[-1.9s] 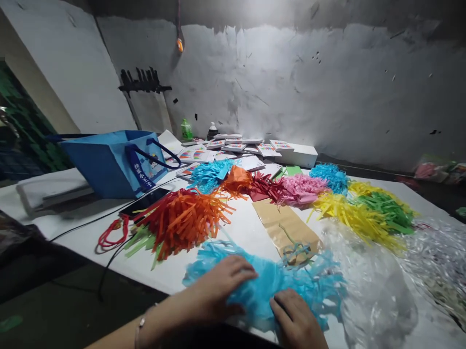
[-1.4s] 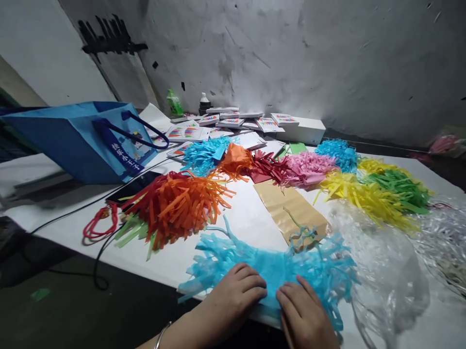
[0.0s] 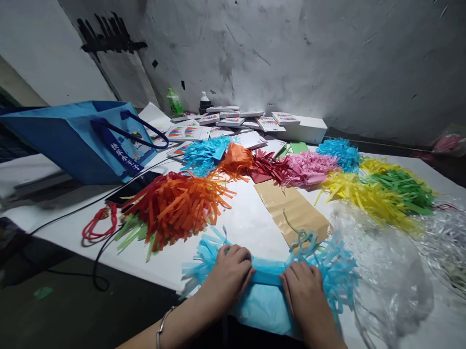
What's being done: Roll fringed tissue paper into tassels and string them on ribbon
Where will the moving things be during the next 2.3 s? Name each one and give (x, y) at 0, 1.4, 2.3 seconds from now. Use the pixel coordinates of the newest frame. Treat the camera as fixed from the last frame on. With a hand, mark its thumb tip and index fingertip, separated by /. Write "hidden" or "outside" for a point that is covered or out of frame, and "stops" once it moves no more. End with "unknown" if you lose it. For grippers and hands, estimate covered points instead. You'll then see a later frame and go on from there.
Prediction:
light blue fringed tissue paper: (267, 271) (266, 280) (268, 284)
left hand: (253, 269)/(252, 276) (254, 278)/(258, 281) (257, 279)/(259, 287)
right hand: (285, 273)/(282, 283) (280, 281)/(274, 284) (286, 284)/(277, 289)

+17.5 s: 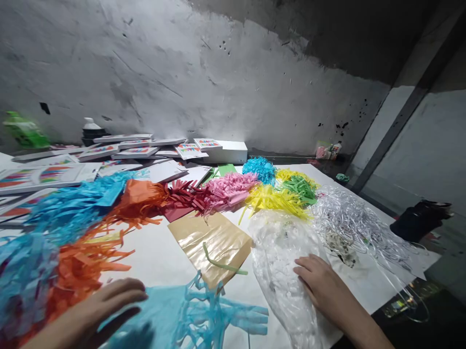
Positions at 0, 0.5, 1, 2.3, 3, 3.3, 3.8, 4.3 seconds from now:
light blue fringed tissue paper: (169, 316) outside outside outside outside outside outside outside
clear plastic bag: (290, 271) (292, 285) stops
right hand: (308, 270)/(294, 268) outside outside outside outside outside outside outside

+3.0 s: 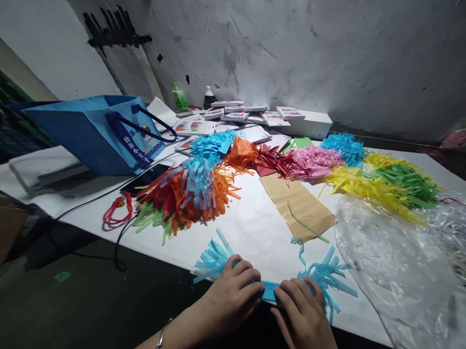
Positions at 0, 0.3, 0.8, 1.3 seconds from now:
right hand: (280, 302)/(274, 292) (289, 302)/(284, 304) (285, 307)/(275, 300) (287, 295)/(283, 298)

